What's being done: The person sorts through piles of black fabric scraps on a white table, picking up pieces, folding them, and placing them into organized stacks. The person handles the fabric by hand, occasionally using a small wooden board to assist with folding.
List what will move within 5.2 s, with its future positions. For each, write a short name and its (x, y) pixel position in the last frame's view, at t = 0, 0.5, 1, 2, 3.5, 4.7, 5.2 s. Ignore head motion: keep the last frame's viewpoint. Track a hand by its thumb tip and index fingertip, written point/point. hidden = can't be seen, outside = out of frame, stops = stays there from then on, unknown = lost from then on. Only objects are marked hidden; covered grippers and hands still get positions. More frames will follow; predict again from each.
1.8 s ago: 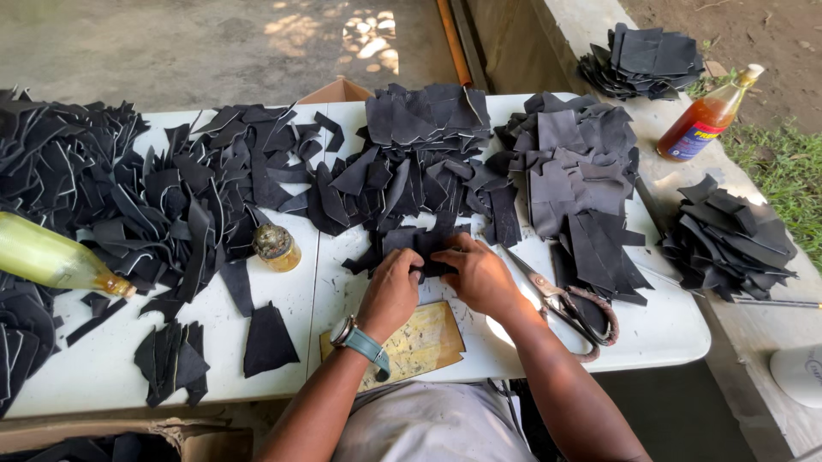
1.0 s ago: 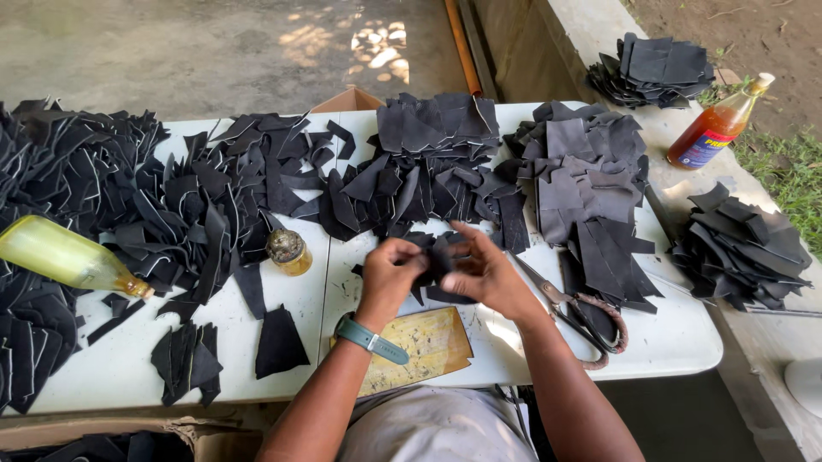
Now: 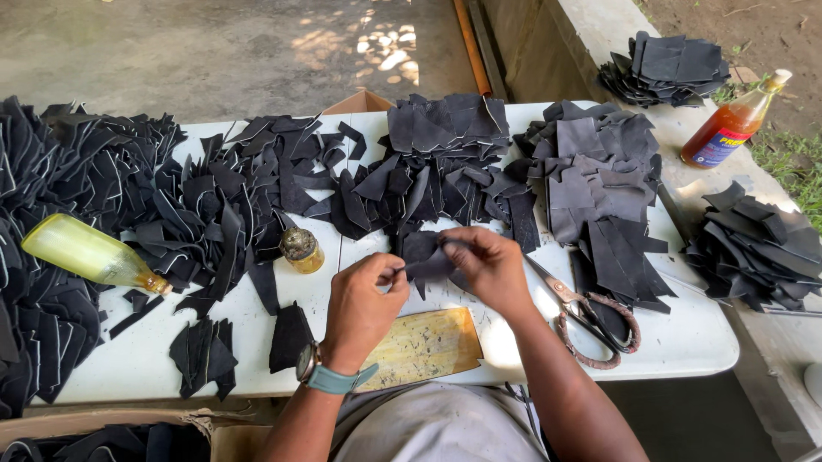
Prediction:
long black fabric strip: (428, 267) (435, 298) (416, 308) (422, 282) (390, 300) (399, 313) (399, 312)
curved black fabric piece: (460, 281) (462, 283) (465, 285) (478, 244) (416, 290) (425, 304) (423, 300)
left hand: (403, 276)/(399, 264) (422, 312)/(414, 262) (420, 297)/(423, 280) (420, 275)/(421, 246) (393, 301)/(385, 259) (391, 312)/(398, 267) (390, 311)/(402, 268)
right hand: (444, 246)/(439, 232) (445, 240)/(432, 250) (453, 230)/(436, 238) (482, 232)/(468, 230) (416, 325)/(411, 266) (424, 343)/(418, 277) (422, 338)/(419, 273)

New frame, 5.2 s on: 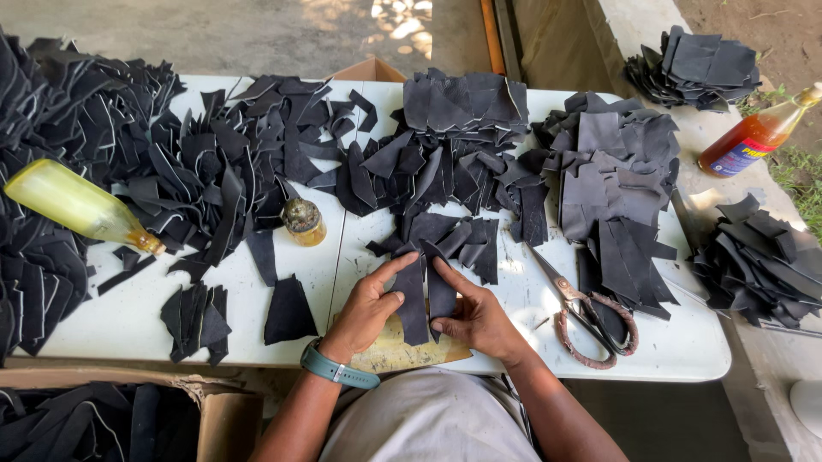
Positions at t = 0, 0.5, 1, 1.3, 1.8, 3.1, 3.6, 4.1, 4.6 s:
long black fabric strip: (411, 300) (413, 302) (409, 306) (409, 304) (413, 308) (416, 301) (414, 305) (416, 310) (420, 323)
curved black fabric piece: (439, 291) (443, 295) (443, 298) (441, 297) (442, 301) (443, 292) (442, 294) (443, 303) (445, 320)
left hand: (403, 298)/(418, 255) (403, 302)/(418, 258) (401, 302)/(414, 255) (401, 300)/(415, 253) (404, 305)/(419, 259) (419, 304)/(421, 253) (420, 299)/(414, 257) (423, 300)/(414, 262) (430, 305)/(431, 279)
right hand: (432, 328)/(435, 262) (437, 335)/(436, 265) (438, 342)/(437, 265) (434, 347)/(436, 267) (439, 351)/(448, 256) (439, 330)/(449, 254) (438, 307)/(437, 288) (441, 305)/(446, 295) (446, 310)/(442, 288)

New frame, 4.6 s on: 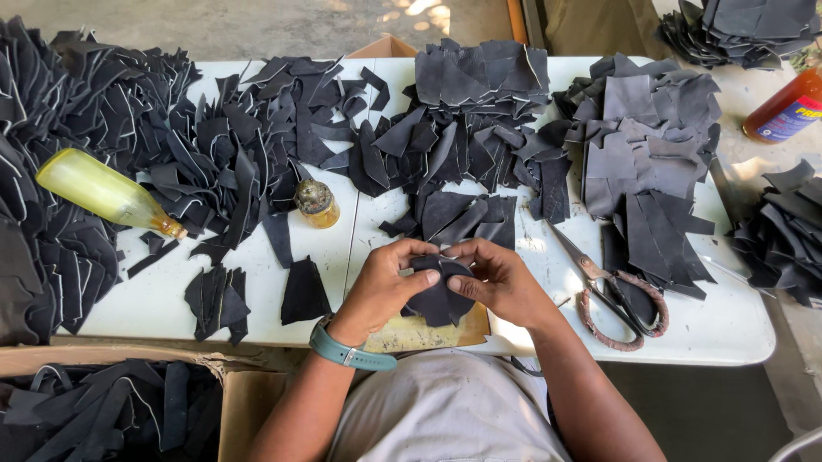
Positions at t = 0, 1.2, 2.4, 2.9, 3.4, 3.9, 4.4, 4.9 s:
long black fabric strip: (426, 295) (425, 313) (440, 267) (422, 257) (425, 259) (421, 247) (423, 263) (417, 266)
curved black fabric piece: (452, 293) (458, 314) (472, 272) (455, 255) (461, 259) (457, 247) (459, 260) (452, 267)
left hand: (437, 278)/(439, 251) (434, 264)/(445, 265) (439, 291)/(445, 263) (436, 296)/(437, 260) (431, 310)/(417, 254) (432, 292)/(417, 245) (431, 304)/(439, 269) (428, 292)/(422, 274)
right hand: (453, 282)/(449, 259) (453, 271)/(458, 268) (470, 232)/(469, 227) (453, 300)/(443, 279) (455, 319)/(447, 293) (445, 304)/(439, 275) (454, 302)/(444, 296) (445, 300)/(442, 297)

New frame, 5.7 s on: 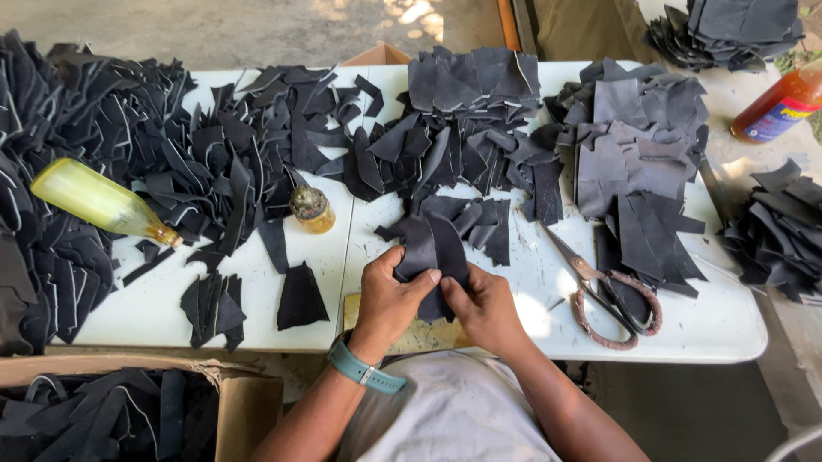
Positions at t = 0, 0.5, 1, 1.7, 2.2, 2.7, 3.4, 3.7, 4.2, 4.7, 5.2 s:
long black fabric strip: (417, 254) (443, 301) (429, 263) (466, 242) (643, 228) stops
curved black fabric piece: (450, 254) (465, 301) (462, 260) (492, 243) (673, 227) stops
triangular black fabric piece: hidden hidden hidden hidden hidden (443, 211) (444, 216) (356, 195) (367, 234) (371, 242) (362, 247)
left hand: (436, 272)/(430, 262) (440, 293)/(437, 277) (423, 285)/(409, 230) (438, 283)/(425, 230) (410, 259)/(402, 237) (428, 214)/(433, 200) (438, 210)/(430, 207) (350, 188)/(352, 188) (366, 244)/(359, 213) (367, 244)/(362, 225) (359, 248)/(356, 231)
right hand: (442, 282)/(440, 286) (460, 293)/(461, 278) (490, 261)/(492, 217) (501, 252)/(502, 226) (682, 229)/(715, 205) (472, 231)/(465, 203) (466, 246)/(454, 234) (473, 245)/(463, 216) (498, 223)/(486, 198) (498, 216)/(501, 191) (485, 230)/(491, 209)

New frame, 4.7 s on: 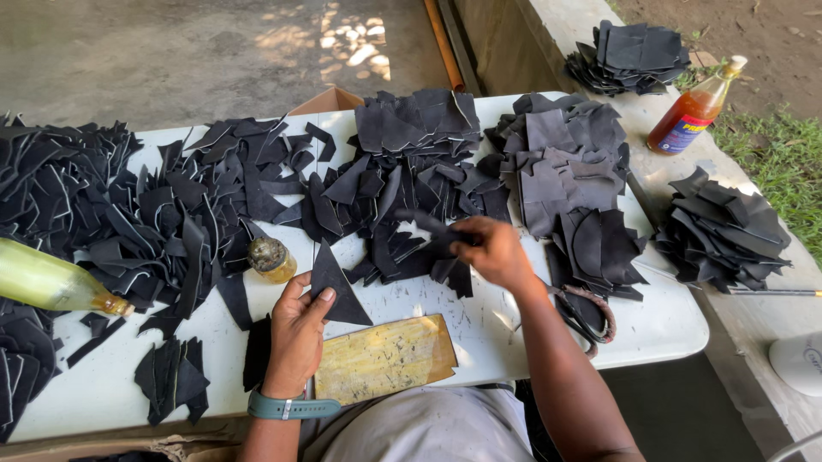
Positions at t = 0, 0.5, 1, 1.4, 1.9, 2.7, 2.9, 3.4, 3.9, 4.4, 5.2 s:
triangular black fabric piece: (334, 290) (324, 295) (319, 293) (325, 293) (337, 297) (336, 281) (338, 281) (405, 291) (340, 256) (364, 301) (375, 313)
notched black fabric piece: hidden hidden hidden hidden hidden hidden hidden hidden (423, 251) (412, 293) (400, 299)
left hand: (329, 292)/(323, 273) (321, 297)/(317, 279) (316, 294)/(308, 275) (321, 292)/(314, 273) (336, 296)/(335, 276) (338, 301)/(334, 304) (336, 298)/(321, 287) (416, 320)/(409, 300) (325, 273)/(337, 276) (368, 310)/(352, 288) (375, 323)/(375, 292)
right hand: (455, 248)/(455, 224) (444, 264)/(447, 243) (423, 289)/(412, 269) (384, 288)/(374, 243) (419, 220)/(413, 224) (425, 231)/(436, 199) (431, 239)/(411, 217) (423, 266)/(413, 227) (418, 269)/(427, 227) (408, 284)/(407, 266) (399, 294)/(394, 281)

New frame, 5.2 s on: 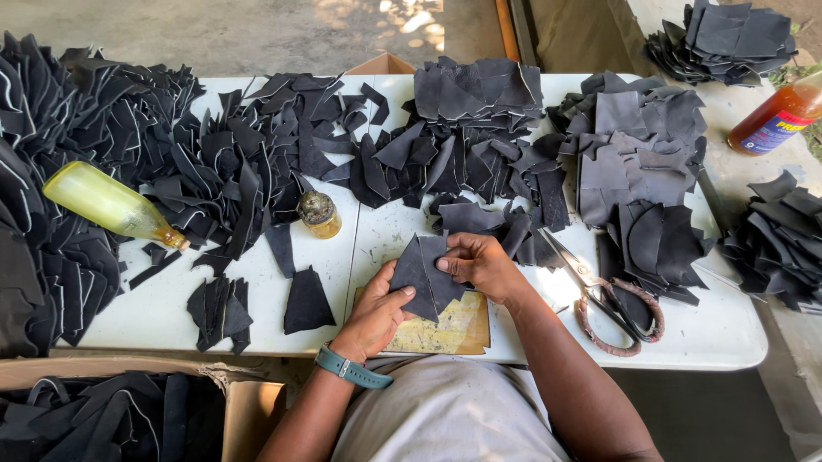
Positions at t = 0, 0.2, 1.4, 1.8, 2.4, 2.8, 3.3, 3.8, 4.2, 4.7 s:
triangular black fabric piece: (414, 280) (412, 276) (383, 310) (366, 326) (373, 302) (371, 303) (372, 302) (369, 285) (383, 292) (378, 285)
notched black fabric piece: (439, 271) (435, 269) (410, 299) (391, 313) (399, 287) (398, 289) (399, 288) (397, 275) (413, 287) (427, 286)
small yellowish wooden board: (421, 326) (421, 326) (421, 326) (415, 318) (420, 293) (419, 292) (421, 291) (424, 282) (437, 301) (437, 301)
left hand: (412, 290)/(415, 260) (410, 288)/(412, 260) (378, 297)/(384, 286) (356, 310)/(343, 296) (360, 282)/(352, 284) (359, 281)/(348, 278) (360, 277)/(350, 274) (372, 281)/(377, 270) (382, 280)/(396, 273) (374, 275)/(387, 271)
right hand: (439, 265)/(435, 252) (442, 284)/(435, 245) (415, 317)/(410, 270) (438, 363)/(421, 266) (459, 336)/(441, 252) (460, 338)/(440, 254) (462, 337)/(443, 254) (453, 336)/(440, 243) (416, 263)/(422, 248) (438, 253)/(440, 244)

